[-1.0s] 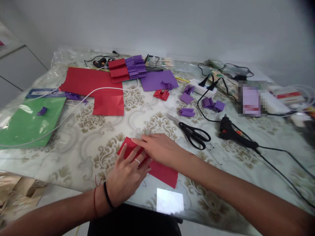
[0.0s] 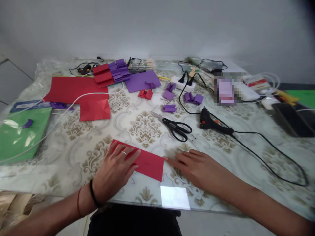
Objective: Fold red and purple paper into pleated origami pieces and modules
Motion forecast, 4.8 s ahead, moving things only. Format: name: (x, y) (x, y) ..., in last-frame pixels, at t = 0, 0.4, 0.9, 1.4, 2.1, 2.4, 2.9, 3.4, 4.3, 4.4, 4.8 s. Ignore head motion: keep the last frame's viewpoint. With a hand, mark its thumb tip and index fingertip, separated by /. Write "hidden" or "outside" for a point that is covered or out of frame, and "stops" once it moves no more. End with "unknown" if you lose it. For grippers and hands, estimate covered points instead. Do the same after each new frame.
small folded red paper: (138, 161) (139, 158) (135, 139) (137, 146) (139, 159) (138, 160) (138, 162) (137, 162) (139, 158) stops
left hand: (134, 162)/(140, 152) (133, 156)/(138, 146) (136, 137)/(140, 138) (135, 135)/(134, 132) (136, 140)/(138, 142) (135, 140)/(137, 145) (135, 140)/(137, 145) (132, 136)/(120, 148) (134, 137)/(132, 147) (133, 136)/(129, 148) (133, 137)/(124, 148)
right hand: (183, 164)/(166, 159) (163, 147)/(153, 138) (143, 134)/(148, 141) (144, 138)/(147, 132) (143, 139)/(149, 147) (143, 140)/(150, 148) (142, 140)/(149, 148) (141, 140)/(149, 149) (145, 136)/(152, 136) (145, 136)/(151, 134) (143, 138)/(149, 144)

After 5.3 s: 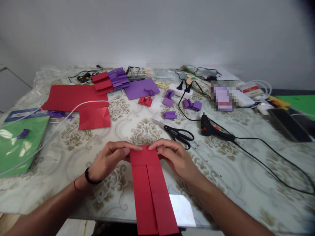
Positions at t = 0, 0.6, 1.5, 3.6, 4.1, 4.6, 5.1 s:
small folded red paper: (152, 187) (144, 169) (137, 168) (131, 171) (131, 166) (133, 158) (139, 161)
left hand: (133, 149)/(140, 150) (140, 154)/(139, 159) (140, 155)/(125, 166) (138, 159)/(132, 162) (137, 149)/(136, 149) (131, 142)/(125, 139) (138, 159)/(136, 145)
right hand: (154, 146)/(148, 151) (149, 146)/(147, 141) (148, 146)/(147, 149) (144, 153)/(150, 165) (151, 148)/(141, 137) (141, 174)/(133, 168) (143, 169)/(153, 161)

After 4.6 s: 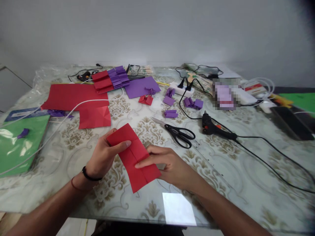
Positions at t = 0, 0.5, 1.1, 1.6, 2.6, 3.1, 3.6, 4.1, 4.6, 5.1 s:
small folded red paper: (134, 157) (140, 160) (140, 165) (141, 168) (140, 158) (139, 150) (139, 147) (142, 149) (132, 149) (132, 147)
left hand: (131, 141)/(126, 138) (139, 158)/(137, 144) (142, 157)/(141, 158) (142, 157)/(143, 161) (138, 151)/(135, 158) (136, 146)/(134, 150) (136, 146)/(133, 149) (131, 138)/(136, 140) (138, 149)/(138, 154) (136, 146)/(134, 153)
right hand: (141, 174)/(133, 167) (144, 168)/(153, 160) (141, 168)/(140, 150) (144, 158)/(147, 164) (146, 148)/(156, 161) (142, 155)/(146, 162) (146, 149)/(148, 157) (149, 148)/(154, 160) (142, 157)/(149, 169) (139, 159)/(145, 171)

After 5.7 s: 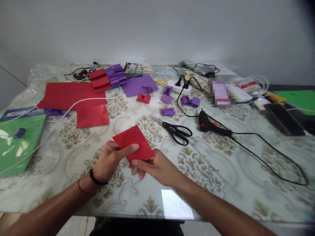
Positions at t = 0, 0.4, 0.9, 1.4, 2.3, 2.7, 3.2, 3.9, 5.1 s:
small folded red paper: (133, 144) (134, 145) (132, 149) (136, 153) (139, 156) (139, 160) (138, 161) (140, 166) (141, 164)
left hand: (137, 145)/(135, 159) (138, 145)/(133, 157) (138, 148)/(138, 153) (141, 156)/(141, 157) (140, 155)/(129, 164) (141, 153)/(127, 161) (139, 151)/(123, 161) (142, 156)/(125, 166) (141, 162)/(124, 166)
right hand: (130, 161)/(133, 169) (128, 164)/(134, 174) (143, 148)/(144, 155) (142, 149)/(146, 157) (145, 146)/(155, 156) (143, 148)/(155, 156) (143, 149)/(150, 156) (142, 153)/(144, 157) (143, 149)/(142, 158)

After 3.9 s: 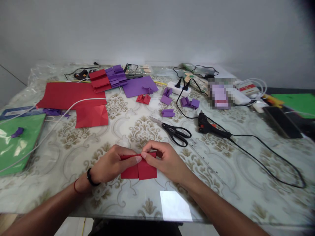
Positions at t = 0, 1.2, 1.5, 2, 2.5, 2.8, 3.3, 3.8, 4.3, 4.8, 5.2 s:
small folded red paper: (138, 167) (139, 164) (137, 164) (135, 155) (136, 154) (134, 151) (130, 145) (134, 148) (139, 152) stops
left hand: (140, 157)/(124, 167) (139, 162)/(123, 167) (139, 161)/(122, 163) (137, 152)/(130, 159) unknown
right hand: (141, 154)/(142, 158) (142, 150)/(140, 158) (141, 150)/(143, 159) (144, 146)/(143, 156) (138, 152)/(146, 160) (140, 151)/(147, 162) (137, 154)/(142, 164) (135, 157)/(141, 166) (143, 152)/(140, 131) (150, 139)/(145, 138) (148, 142)/(148, 147)

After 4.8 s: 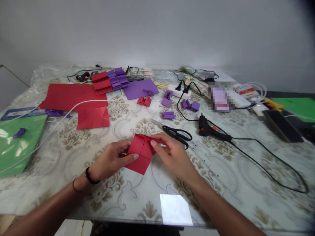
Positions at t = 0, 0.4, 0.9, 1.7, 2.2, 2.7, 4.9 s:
small folded red paper: (140, 153) (141, 154) (138, 167) (141, 157) (146, 149) (140, 148) (134, 148)
large red paper sheet: (73, 97) (73, 97) (73, 97) (73, 97) (73, 97) (73, 97) (63, 91)
left hand: (139, 155)/(140, 152) (138, 152)/(136, 134) (131, 146)/(135, 145) (134, 146)/(137, 138) (137, 153)/(138, 142) (132, 144)/(132, 136) (42, 87)/(40, 86)
right hand: (151, 141)/(146, 140) (149, 144)/(150, 149) (149, 148)/(141, 144) (150, 146)/(148, 145) (155, 140)/(156, 141) (151, 146)/(149, 142) (140, 153)/(134, 143)

